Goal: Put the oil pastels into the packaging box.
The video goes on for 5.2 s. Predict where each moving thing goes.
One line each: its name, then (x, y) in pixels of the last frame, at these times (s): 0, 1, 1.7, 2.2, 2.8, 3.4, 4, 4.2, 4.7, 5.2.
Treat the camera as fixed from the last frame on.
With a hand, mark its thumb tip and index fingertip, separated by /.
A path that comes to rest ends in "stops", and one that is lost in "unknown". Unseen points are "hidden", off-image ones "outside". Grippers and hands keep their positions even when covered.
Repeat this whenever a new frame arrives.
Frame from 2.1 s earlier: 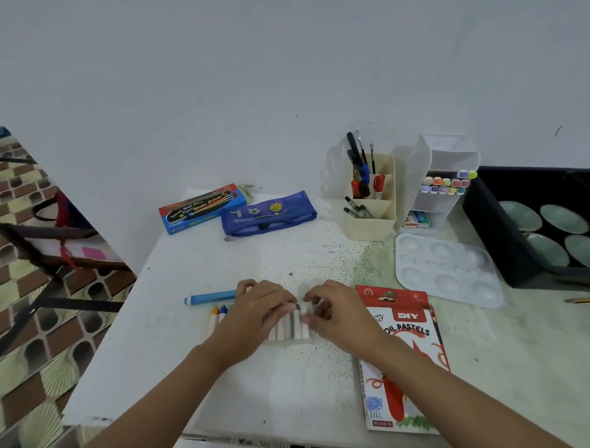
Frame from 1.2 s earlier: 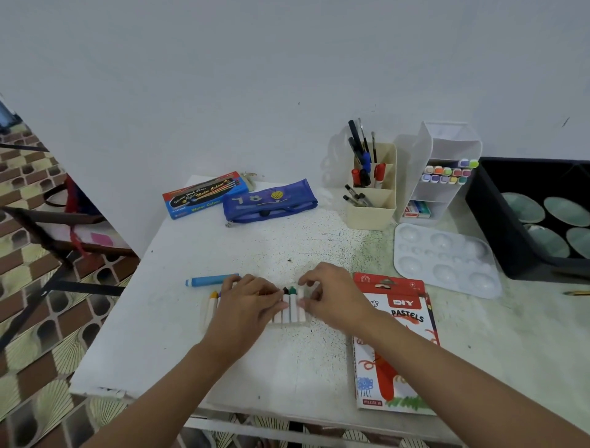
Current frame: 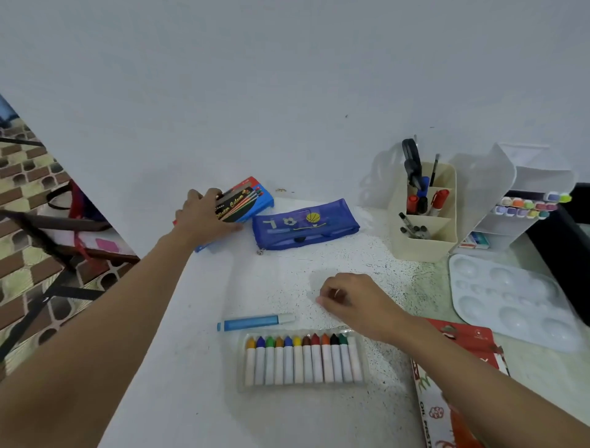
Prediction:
clear tray of oil pastels: (301, 359) (344, 336) (338, 333) (334, 336) (338, 333) (324, 319) (333, 316) (337, 307) (343, 285) (348, 270)
red and blue water colour box: (227, 212) (199, 371) (211, 365) (217, 355) (234, 351) (259, 343) (267, 334) (270, 328) (281, 300) (296, 282)
left hand: (243, 225)/(220, 196) (198, 399)/(213, 324) (247, 382)/(247, 319) (258, 373)/(254, 307) (268, 369)/(270, 302) (294, 359)/(292, 292) (300, 350)/(299, 287) (302, 344)/(301, 282) (313, 320)/(314, 260) (329, 300)/(331, 236)
right hand: (317, 299)/(323, 306) (344, 358)/(328, 308) (333, 355)/(321, 301) (334, 361)/(318, 303) (341, 360)/(326, 303) (325, 355)/(324, 293) (340, 351)/(326, 285) (340, 337)/(334, 274) (338, 286)/(347, 265) (355, 262)/(345, 254)

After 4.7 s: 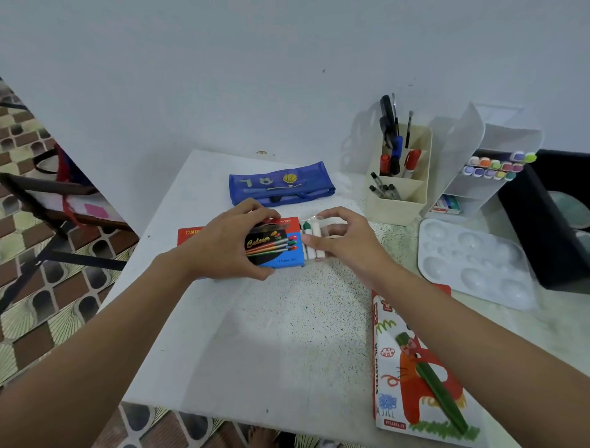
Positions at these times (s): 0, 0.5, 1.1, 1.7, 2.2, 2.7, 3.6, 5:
clear tray of oil pastels: (310, 239) (318, 227) hidden hidden hidden hidden hidden hidden
red and blue water colour box: (242, 245) (259, 233) (275, 226) (282, 225) (282, 230) (284, 231) (288, 231) (292, 225)
left hand: (277, 270)/(282, 214) (296, 254)/(302, 193) (303, 244)/(309, 187) (311, 245)/(331, 193) (311, 251)/(337, 204) (310, 256)/(336, 218) (318, 258)/(331, 200) (338, 250)/(326, 213)
right hand: (303, 239)/(315, 221) (324, 220)/(316, 212) (329, 203)/(318, 213) (339, 206)/(330, 207) (331, 215)/(331, 207) (332, 222)/(338, 213) (329, 225)/(338, 225) (339, 220)/(336, 217)

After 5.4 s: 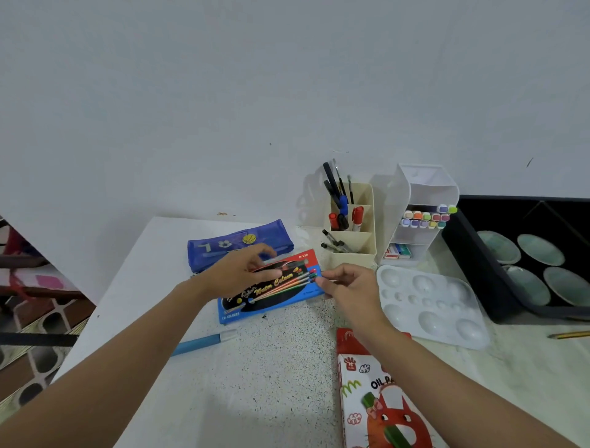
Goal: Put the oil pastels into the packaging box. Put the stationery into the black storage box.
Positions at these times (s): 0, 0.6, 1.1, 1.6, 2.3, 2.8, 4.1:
red and blue water colour box: (269, 286) (287, 285) (313, 313) (385, 343) outside outside outside
yellow and black pencil: (572, 335) (572, 335) (572, 335) (572, 335) (572, 335) (572, 335) outside
left hand: (280, 271)/(278, 261) (290, 268)/(285, 266) (320, 297)/(309, 291) (372, 264)/(366, 269) (588, 237)/(570, 229) outside (554, 307)/(559, 300)
right hand: (317, 280)/(323, 280) (337, 270)/(331, 270) (347, 266)/(341, 272) (393, 266)/(387, 269) outside outside (577, 352)/(558, 349)

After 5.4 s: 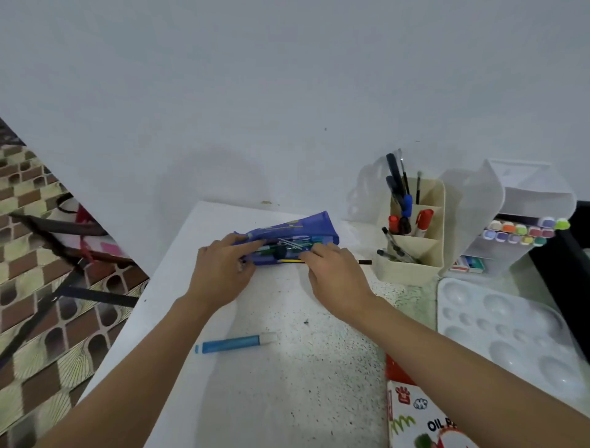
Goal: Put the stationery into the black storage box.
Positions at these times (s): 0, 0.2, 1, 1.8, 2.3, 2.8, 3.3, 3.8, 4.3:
blue zip pencil case: (287, 239) (286, 255) (302, 267) (308, 268) (298, 288) (298, 287) (308, 306) stops
light blue marker: (235, 344) (235, 344) (235, 344) (235, 344) (235, 344) (235, 344) (258, 342) (409, 272) (531, 220)
yellow and black pencil: (324, 261) (305, 255) hidden hidden hidden hidden hidden hidden hidden
left hand: (247, 259)/(262, 243) (255, 264)/(261, 242) (255, 287)/(252, 266) (271, 291)/(273, 289) (238, 269)/(240, 278) (254, 303)/(240, 297) (263, 346)/(257, 342) (405, 272)/(406, 288) (538, 232)/(551, 216)
right hand: (322, 279)/(308, 267) (302, 275)/(286, 261) (259, 291)/(271, 293) (282, 273)/(287, 283) (377, 265)/(379, 282) (349, 286)/(352, 272) (360, 302)/(357, 290) (481, 276)/(476, 276) (575, 209)/(561, 194)

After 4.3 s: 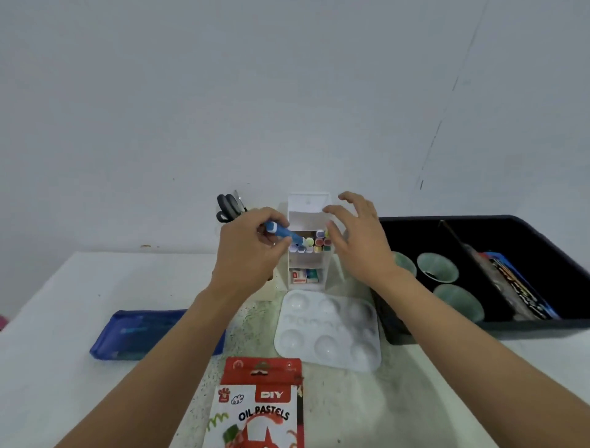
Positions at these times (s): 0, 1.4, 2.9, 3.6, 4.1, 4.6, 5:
blue zip pencil case: (157, 334) (157, 334) (157, 334) (159, 348) (157, 356) stops
light blue marker: (284, 232) (317, 232) (311, 233) stops
red and white oil pastels box with cat picture: (258, 420) (258, 420) outside outside outside (308, 401) (444, 320)
left hand: (287, 240)/(287, 227) (323, 230)/(316, 232) (226, 393)/(216, 398) (198, 338)/(178, 321) (236, 393)/(223, 382) (285, 339)/(269, 311) (415, 291)/(408, 286)
right hand: (332, 222)/(328, 212) (337, 223)/(325, 209) (257, 401)/(285, 396) (260, 416)/(289, 396) (261, 410)/(275, 398) (323, 349)/(330, 332) (466, 275)/(462, 269)

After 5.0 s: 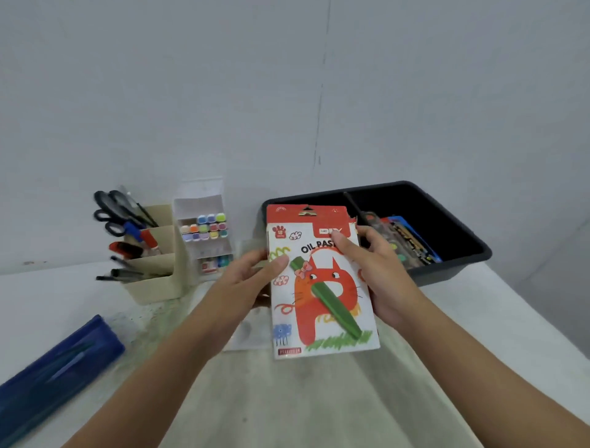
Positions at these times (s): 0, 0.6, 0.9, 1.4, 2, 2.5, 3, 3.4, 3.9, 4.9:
blue zip pencil case: (51, 377) (51, 377) (51, 377) (51, 377) (51, 377) (51, 377) (62, 390) (156, 317) (349, 245) (438, 221)
red and white oil pastels box with cat picture: (319, 281) (416, 216) (412, 235) (396, 243) stops
left hand: (284, 258)/(288, 256) (403, 209)/(382, 185) (404, 238)/(392, 229) (405, 256)/(381, 240) (334, 233)/(334, 229) (53, 343)/(58, 343) (27, 385)/(33, 356) (142, 312)/(143, 295) (367, 235)/(354, 228) (424, 245)/(404, 227)
right hand: (333, 235)/(337, 231) (414, 198)/(412, 199) (406, 221)/(406, 223) (392, 229)/(402, 217) (371, 214)/(371, 219) (126, 318)/(128, 314) (71, 339)/(99, 312) (183, 254)/(181, 247) (374, 196)/(377, 182) (433, 229)/(422, 214)

